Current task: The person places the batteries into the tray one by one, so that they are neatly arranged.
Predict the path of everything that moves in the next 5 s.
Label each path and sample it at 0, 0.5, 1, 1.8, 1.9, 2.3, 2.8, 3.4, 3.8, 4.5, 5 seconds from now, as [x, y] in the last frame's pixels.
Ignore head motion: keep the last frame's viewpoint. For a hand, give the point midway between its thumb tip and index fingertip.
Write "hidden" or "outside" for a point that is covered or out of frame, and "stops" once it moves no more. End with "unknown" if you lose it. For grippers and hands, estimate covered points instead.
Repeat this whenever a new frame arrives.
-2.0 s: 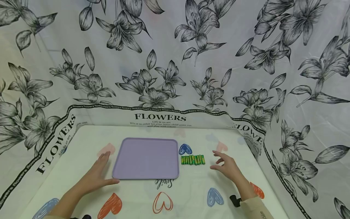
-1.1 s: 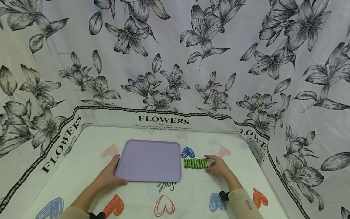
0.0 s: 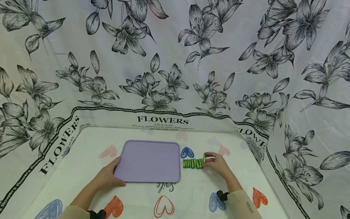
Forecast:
green and yellow battery: [204, 158] [195, 155] [186, 153] [162, 154] [160, 155] [149, 159] [142, 161] [141, 163] stops
right hand: [200, 160] [191, 157] [182, 155] [157, 157] [154, 157] [144, 161] [137, 164] [136, 166] [138, 163] [155, 155] [175, 153]

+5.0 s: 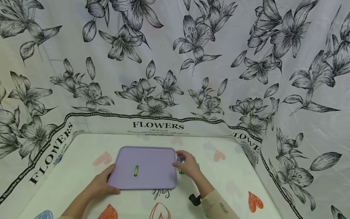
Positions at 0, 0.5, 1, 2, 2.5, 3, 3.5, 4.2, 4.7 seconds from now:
green and yellow battery: [199, 168] [199, 168] [199, 168] [199, 167] [188, 161] [170, 161] [152, 165] [140, 170] [139, 171]
right hand: [170, 159] [187, 163] [194, 169] [195, 168] [183, 162] [166, 163] [147, 167] [134, 173] [133, 173]

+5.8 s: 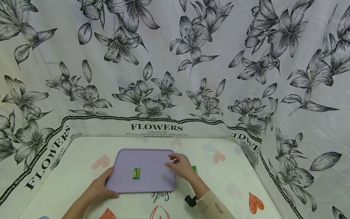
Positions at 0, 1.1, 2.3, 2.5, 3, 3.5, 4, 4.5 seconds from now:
green and yellow battery: [196, 170] [196, 170] [189, 163] [182, 163] [160, 167] [141, 173] stops
right hand: [163, 161] [190, 172] [185, 165] [178, 165] [155, 169] [136, 176] [143, 172] [172, 165]

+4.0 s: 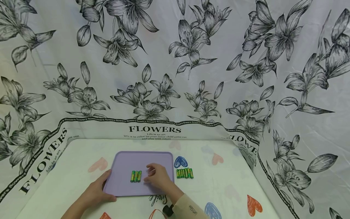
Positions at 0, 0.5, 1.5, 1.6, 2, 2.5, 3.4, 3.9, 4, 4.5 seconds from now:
green and yellow battery: [191, 173] [189, 171] [183, 167] [176, 168] [151, 175] [146, 176] [142, 176] stops
right hand: [141, 175] [171, 167] [178, 169] [170, 170] [145, 178] [139, 178] [153, 168] [177, 164] [180, 165] [184, 175]

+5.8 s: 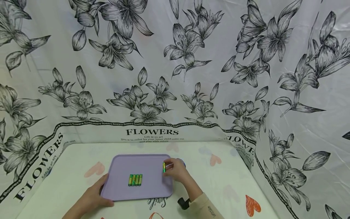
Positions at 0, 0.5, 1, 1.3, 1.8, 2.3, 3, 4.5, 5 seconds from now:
green and yellow battery: [164, 167] [147, 174] [143, 179] stops
green and yellow battery: [184, 175] [184, 175] [184, 175] [184, 175] [184, 175] [184, 175] [184, 175] [145, 178] [147, 178]
right hand: [159, 170] [141, 177] [138, 181] [138, 181] [157, 172] [181, 174] [181, 177] [141, 181] [147, 176]

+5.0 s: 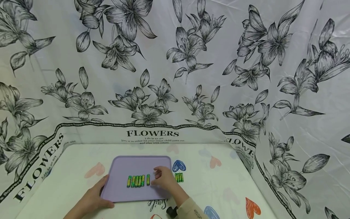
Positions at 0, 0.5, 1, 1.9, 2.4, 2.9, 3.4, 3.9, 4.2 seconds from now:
green and yellow battery: [182, 177] [182, 177] [182, 178] [155, 179] [154, 180] [151, 179] stops
right hand: [148, 178] [176, 173] [178, 180] [149, 184] [149, 183] [146, 182] [147, 180] [173, 175] [176, 179]

